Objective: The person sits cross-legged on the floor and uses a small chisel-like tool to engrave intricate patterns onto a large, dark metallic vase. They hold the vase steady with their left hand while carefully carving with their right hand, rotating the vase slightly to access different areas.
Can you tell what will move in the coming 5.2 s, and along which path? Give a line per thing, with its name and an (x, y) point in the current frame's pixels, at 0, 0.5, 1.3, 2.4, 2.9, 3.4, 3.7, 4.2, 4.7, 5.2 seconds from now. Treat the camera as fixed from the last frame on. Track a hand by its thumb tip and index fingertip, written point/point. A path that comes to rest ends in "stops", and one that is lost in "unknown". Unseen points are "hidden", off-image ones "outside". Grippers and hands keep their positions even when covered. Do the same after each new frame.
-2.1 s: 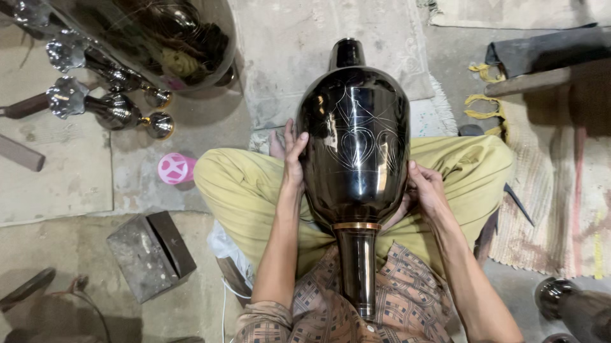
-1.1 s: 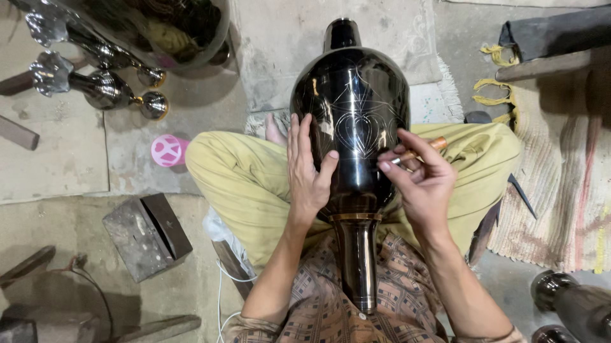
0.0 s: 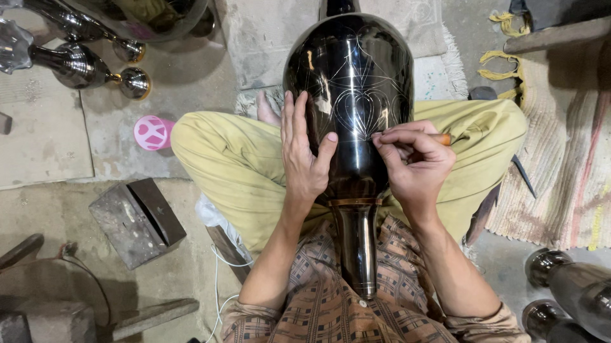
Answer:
orange-handled engraving chisel: (415, 140) (416, 140) (414, 145) (414, 152) (412, 159) (411, 164) (411, 169) (408, 174) (408, 178) (407, 183)
right hand: (379, 140)/(383, 139) (380, 140)/(383, 141) (379, 147)/(383, 148) (381, 154)/(383, 155) (381, 161)/(382, 164) (380, 164)/(382, 171) (380, 166)/(382, 175) (377, 171)/(381, 181) (378, 173)/(381, 185) (379, 180)/(379, 189)

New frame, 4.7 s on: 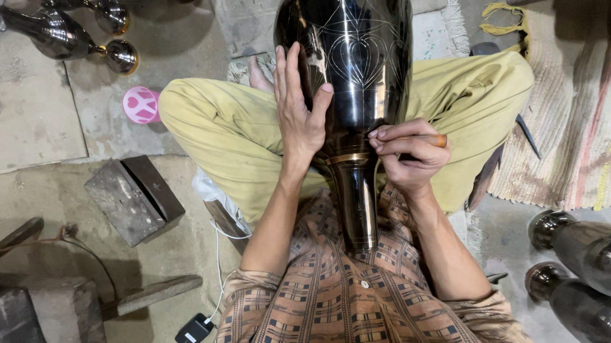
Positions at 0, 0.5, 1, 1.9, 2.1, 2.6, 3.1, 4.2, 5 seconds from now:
large dark engraved vase: (345, 69) (344, 69) (344, 67) (344, 77) (344, 81) (343, 73) (347, 69) stops
orange-handled engraving chisel: (410, 139) (409, 144) (450, 127) (421, 99) (414, 89) (417, 87) (419, 86) (419, 96) (418, 109)
left hand: (328, 83)/(293, 44) (329, 84)/(293, 45) (326, 167)/(280, 136) (355, 225)/(382, 208) (361, 208)/(384, 197) (335, 39)/(342, 4) (336, 43)/(342, 7) (341, 51)/(341, 8) (343, 47)/(339, 4)
right hand: (378, 136)/(380, 148) (379, 143)/(379, 153) (417, 126)/(426, 130) (384, 110)/(392, 103) (376, 99)/(380, 93) (379, 96)/(383, 91) (381, 96)/(385, 94) (381, 103)/(386, 103) (380, 114)/(387, 116)

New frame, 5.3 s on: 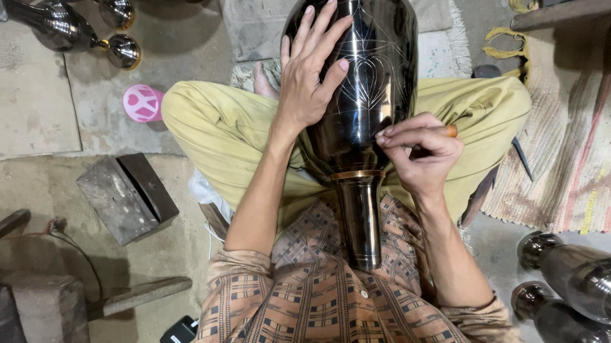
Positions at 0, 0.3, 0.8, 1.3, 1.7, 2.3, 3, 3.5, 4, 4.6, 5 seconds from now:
orange-handled engraving chisel: (418, 133) (420, 134) (420, 141) (418, 146) (416, 149) (415, 154) (414, 159) (470, 110) (445, 57) (446, 111) (426, 113)
left hand: (349, 65)/(349, 21) (348, 65)/(349, 21) (349, 63)/(348, 21) (349, 63)/(349, 21) (349, 65)/(348, 22) (348, 64)/(348, 22) (348, 64)/(347, 22) (319, 54)/(297, 19) (292, 62)/(270, 34) (310, 70)/(294, 30) (326, 74)/(313, 25)
right hand: (384, 135)/(387, 139) (384, 134)/(389, 139) (384, 138)/(389, 146) (382, 145)/(388, 154) (387, 150)/(387, 158) (385, 154)/(386, 162) (382, 157)/(385, 168) (473, 81)/(459, 78) (416, 51)/(413, 58) (411, 115)/(425, 89) (386, 114)/(395, 104)

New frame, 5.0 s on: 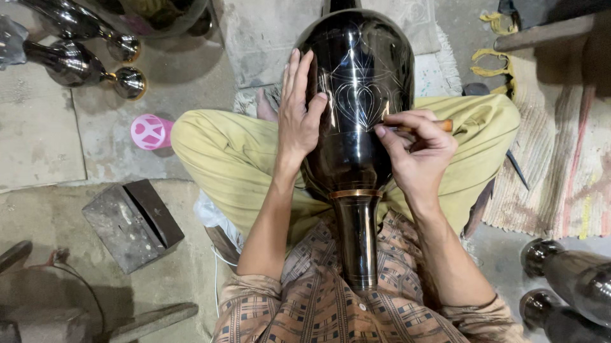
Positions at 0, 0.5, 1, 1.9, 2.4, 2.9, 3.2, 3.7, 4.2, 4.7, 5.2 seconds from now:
orange-handled engraving chisel: (416, 127) (415, 129) (415, 127) (414, 134) (414, 138) (413, 141) (413, 142) (414, 141) (415, 142) (544, 201) hidden
right hand: (380, 129)/(387, 119) (381, 131)/(384, 133) (380, 131)/(383, 133) (379, 136)/(383, 140) (379, 140)/(383, 142) (379, 144)/(383, 147) (378, 144)/(384, 147) (380, 144)/(385, 146) (381, 148)/(388, 146) (538, 194)/(542, 185) (498, 200)/(509, 186)

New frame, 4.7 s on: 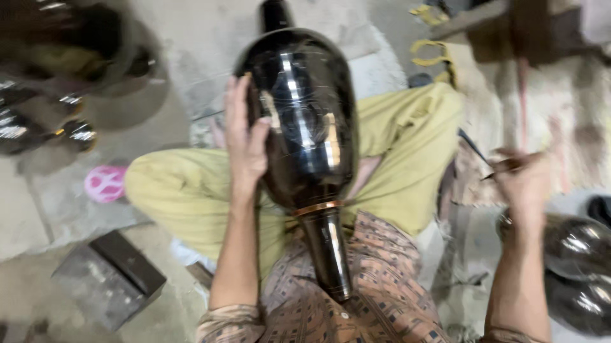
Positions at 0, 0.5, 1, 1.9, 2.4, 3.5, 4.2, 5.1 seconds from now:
large dark engraved vase: (300, 126) (303, 122) (304, 131) (302, 133) (312, 142) (314, 120) (310, 124) (302, 123)
dark metal divider compass: (473, 146) (473, 146) (468, 141) (472, 121) (373, 110) (420, 108) (411, 102) (415, 112)
left hand: (263, 115)/(243, 77) (263, 112)/(241, 76) (268, 125)/(238, 74) (276, 206)/(248, 169) (272, 143)/(231, 117) (279, 119)/(249, 91) (265, 129)/(240, 103) (250, 133)/(226, 101)
right hand: (496, 164)/(498, 154) (465, 174)/(472, 159) (459, 146)/(467, 134) (467, 125)/(473, 122) (378, 100)/(375, 100) (413, 126)/(415, 113) (409, 107)/(406, 102) (413, 156)/(407, 114)

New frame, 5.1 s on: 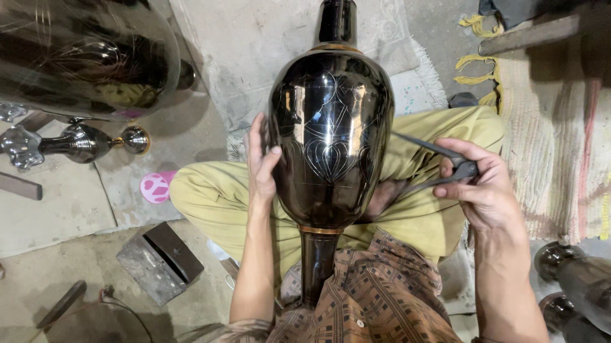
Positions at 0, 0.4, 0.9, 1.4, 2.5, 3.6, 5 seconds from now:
large dark engraved vase: (330, 141) (333, 141) (331, 140) (327, 141) (314, 122) (311, 124) (304, 138)
dark metal divider compass: (439, 167) (421, 153) (416, 103) (401, 118) (396, 103) (374, 106) (343, 156)
left hand: (277, 151)/(259, 114) (279, 130)/(266, 101) (275, 131)/(266, 104) (261, 136)/(263, 112) (352, 164)/(349, 119) (324, 159)/(318, 136) (308, 173)/(326, 169)
right hand: (443, 193)/(443, 145) (440, 186)/(425, 143) (423, 107)/(404, 113) (396, 116)/(388, 123) (389, 126)/(388, 73) (378, 130)/(360, 77) (372, 155)/(365, 151)

